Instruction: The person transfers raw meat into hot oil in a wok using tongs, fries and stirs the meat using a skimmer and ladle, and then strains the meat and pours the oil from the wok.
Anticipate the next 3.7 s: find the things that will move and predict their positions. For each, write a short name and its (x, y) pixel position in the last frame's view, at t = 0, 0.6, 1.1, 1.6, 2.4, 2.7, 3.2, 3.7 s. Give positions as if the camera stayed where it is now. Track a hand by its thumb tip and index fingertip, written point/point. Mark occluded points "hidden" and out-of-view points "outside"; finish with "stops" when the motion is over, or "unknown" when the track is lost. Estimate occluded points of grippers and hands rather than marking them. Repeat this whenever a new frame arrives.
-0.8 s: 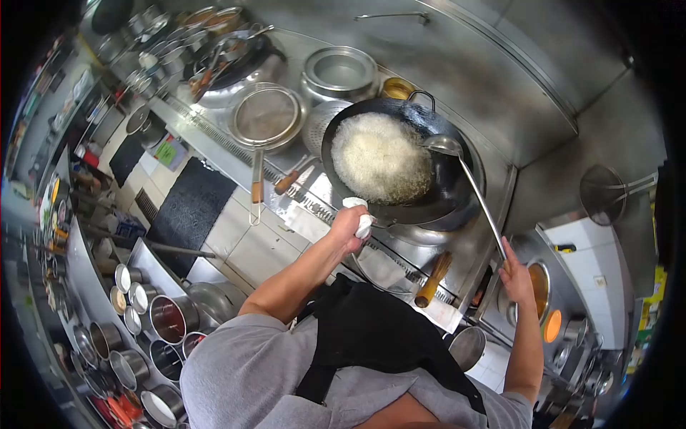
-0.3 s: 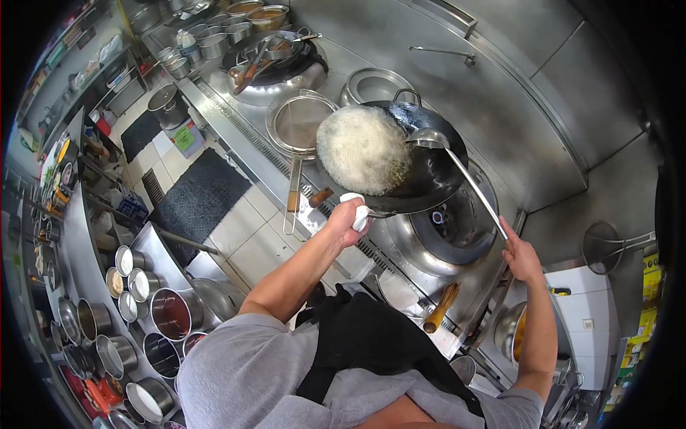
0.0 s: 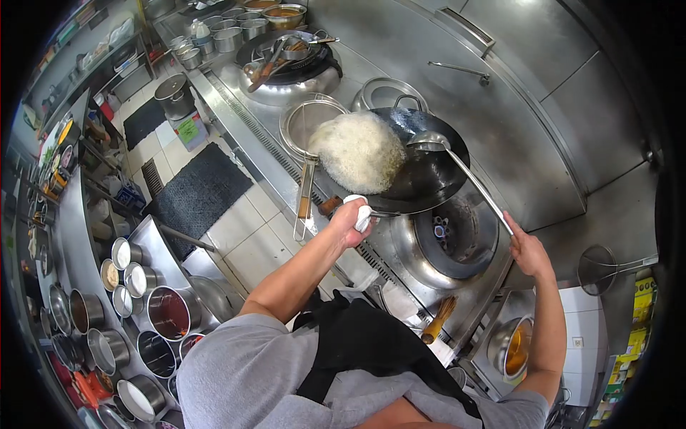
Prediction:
black wok: (396, 160) (391, 134) (405, 94) (402, 101) (438, 137) (455, 207) (461, 228) (461, 228)
long metal ladle: (469, 175) (457, 116) (452, 45) (473, 65) (532, 152) (520, 267) (491, 305) (492, 280)
white cloth: (360, 212) (357, 189) (367, 169) (368, 180) (398, 209) (430, 250) (418, 263) (376, 276)
left hand: (366, 202)/(368, 203) (359, 173)/(365, 181) (371, 161)/(380, 168) (371, 171)/(383, 179) (402, 202)/(406, 211) (436, 247)/(435, 247) (420, 263)/(415, 254) (366, 295)/(362, 273)
right hand: (516, 251)/(510, 210) (538, 178)/(508, 134) (574, 79)/(515, 47) (593, 120)/(541, 79) (597, 242)/(582, 196) (523, 329)/(534, 303) (473, 355)/(479, 341) (480, 330)/(482, 312)

